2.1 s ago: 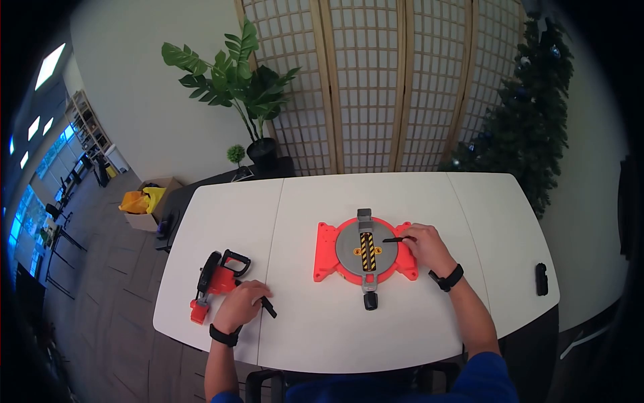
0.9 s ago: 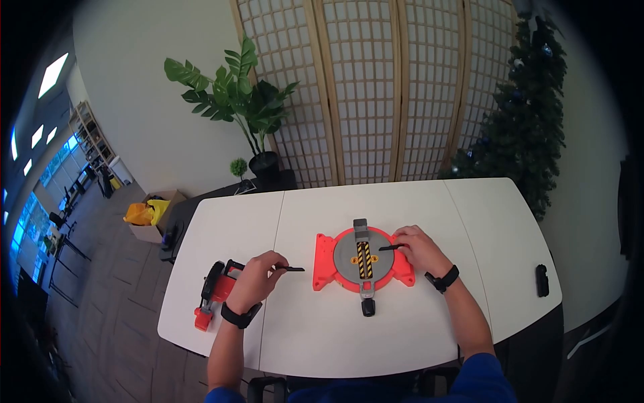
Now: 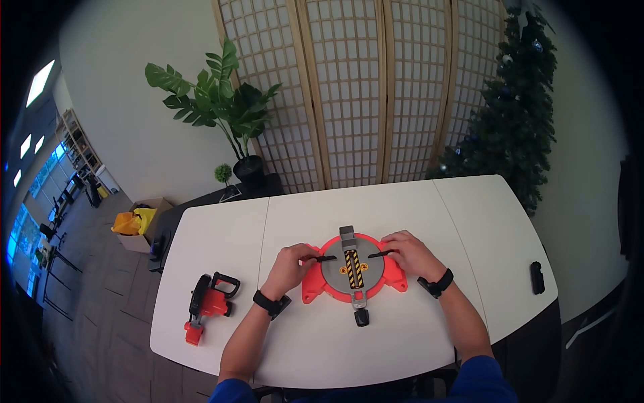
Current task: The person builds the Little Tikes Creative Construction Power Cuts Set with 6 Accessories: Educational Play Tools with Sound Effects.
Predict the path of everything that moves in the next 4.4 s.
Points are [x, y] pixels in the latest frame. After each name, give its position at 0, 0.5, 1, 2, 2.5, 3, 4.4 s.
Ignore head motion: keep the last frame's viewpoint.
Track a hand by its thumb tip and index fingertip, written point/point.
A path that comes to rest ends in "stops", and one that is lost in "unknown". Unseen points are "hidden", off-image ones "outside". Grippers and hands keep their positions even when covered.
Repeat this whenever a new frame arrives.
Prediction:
black plastic knob: [362, 317] [362, 317] [362, 317] [362, 317] [362, 317] [358, 319] [343, 320]
left hand: [314, 258]/[319, 252] [313, 259]/[318, 253] [313, 260]/[318, 256] [326, 276]/[320, 252] [356, 309]/[328, 257] [364, 305]/[328, 258] [348, 304]/[338, 263]

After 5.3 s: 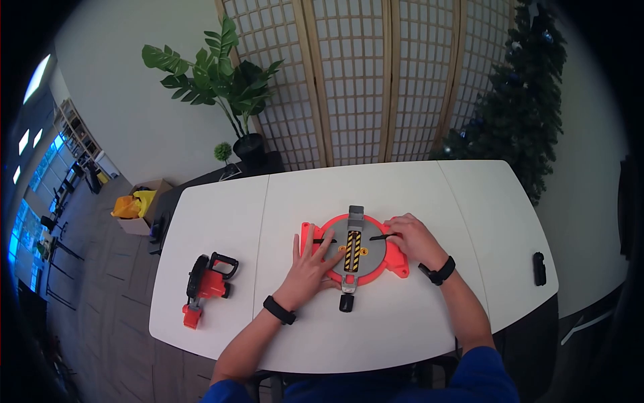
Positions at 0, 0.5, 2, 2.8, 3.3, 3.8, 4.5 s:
black plastic knob: [346, 302] [350, 304] [359, 304] stops
left hand: [336, 285]/[345, 249] [344, 291]/[349, 249] [353, 289]/[341, 242] stops
right hand: [390, 237]/[389, 232] [390, 237]/[385, 226] [389, 236]/[385, 226] [366, 296]/[384, 292] [352, 302]/[371, 300] [355, 305]/[373, 300] [355, 304]/[370, 306]

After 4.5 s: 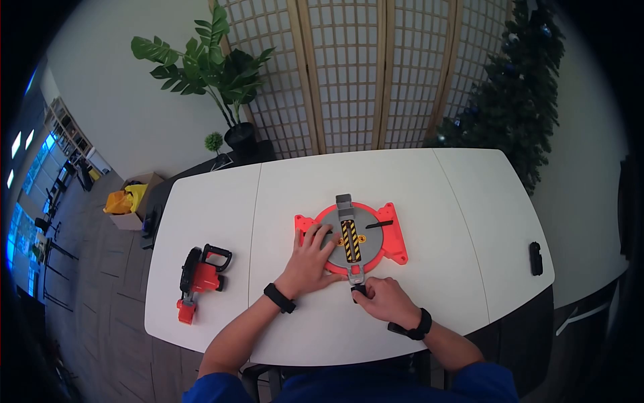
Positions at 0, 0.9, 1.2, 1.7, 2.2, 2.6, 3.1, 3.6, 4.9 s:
orange and black toy miter saw head: [202, 275] [202, 275] [202, 275] [202, 275] [202, 275] [202, 275] [202, 275] [198, 275] [202, 245]
left hand: [347, 276]/[337, 232] [347, 276]/[337, 231] [347, 276]/[337, 231] [347, 277]/[337, 233] [346, 276]/[337, 232] [341, 276]/[338, 232] [305, 283]/[300, 244] [194, 280]/[168, 256] [194, 287]/[184, 272]
right hand: [352, 294]/[368, 296] [352, 294]/[370, 295] [353, 294]/[368, 296] [350, 297]/[369, 298] [353, 293]/[368, 298] [386, 261]/[399, 262] [398, 269]/[399, 240] [404, 270]/[408, 242] [421, 264]/[423, 251]

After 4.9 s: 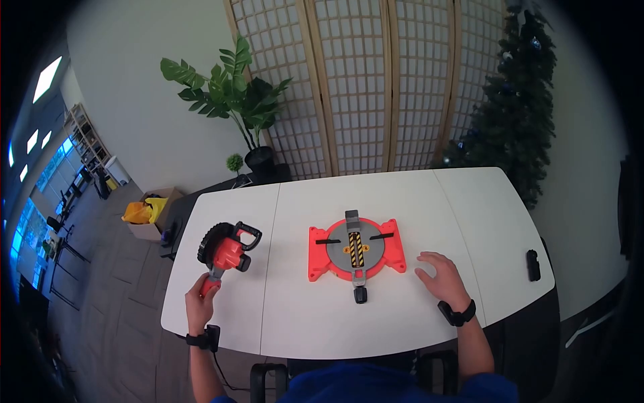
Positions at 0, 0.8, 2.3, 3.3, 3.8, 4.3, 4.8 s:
orange and black toy miter saw head: [224, 251] [306, 175] [394, 165] [437, 120] [424, 78] [385, 161] [372, 191]
left hand: [215, 285]/[208, 272] [317, 231]/[314, 209] [275, 169]/[276, 162] [328, 249]/[329, 237] [327, 247]/[328, 237] [327, 252]/[327, 236] [329, 258]/[329, 236]
right hand: [418, 268]/[419, 257] [355, 239]/[353, 213] [371, 182]/[369, 162] [421, 142]/[413, 121] [411, 106]/[406, 93] [367, 169]/[359, 157] [355, 194]/[348, 187]

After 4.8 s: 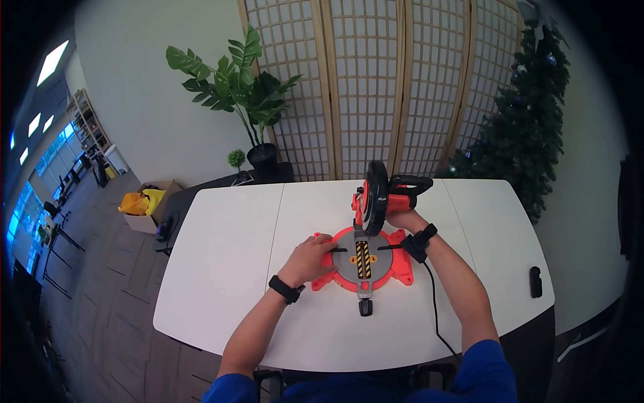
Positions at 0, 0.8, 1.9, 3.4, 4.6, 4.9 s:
orange and black toy miter saw head: [382, 199] [375, 215] [376, 227] [373, 238] [374, 254] [374, 254]
right hand: [365, 202]/[359, 194] [360, 218]/[354, 204] [361, 233]/[357, 217] [397, 254]/[396, 240] [393, 282]/[395, 262] [395, 281]/[394, 268]

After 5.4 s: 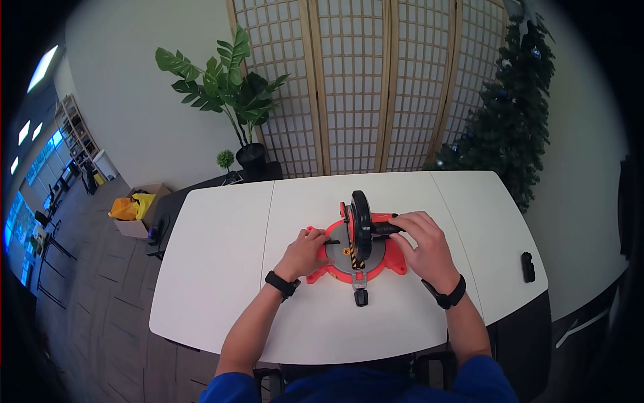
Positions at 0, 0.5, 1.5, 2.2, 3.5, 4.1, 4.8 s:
orange and black toy miter saw head: [366, 226] [366, 216] [367, 241] [367, 241] [366, 217] stops
right hand: [393, 237]/[394, 223] [393, 216]/[392, 202] [389, 266]/[389, 258] [395, 266]/[395, 246] [394, 215]/[394, 201] [403, 228]/[402, 206] [439, 261]/[440, 247]

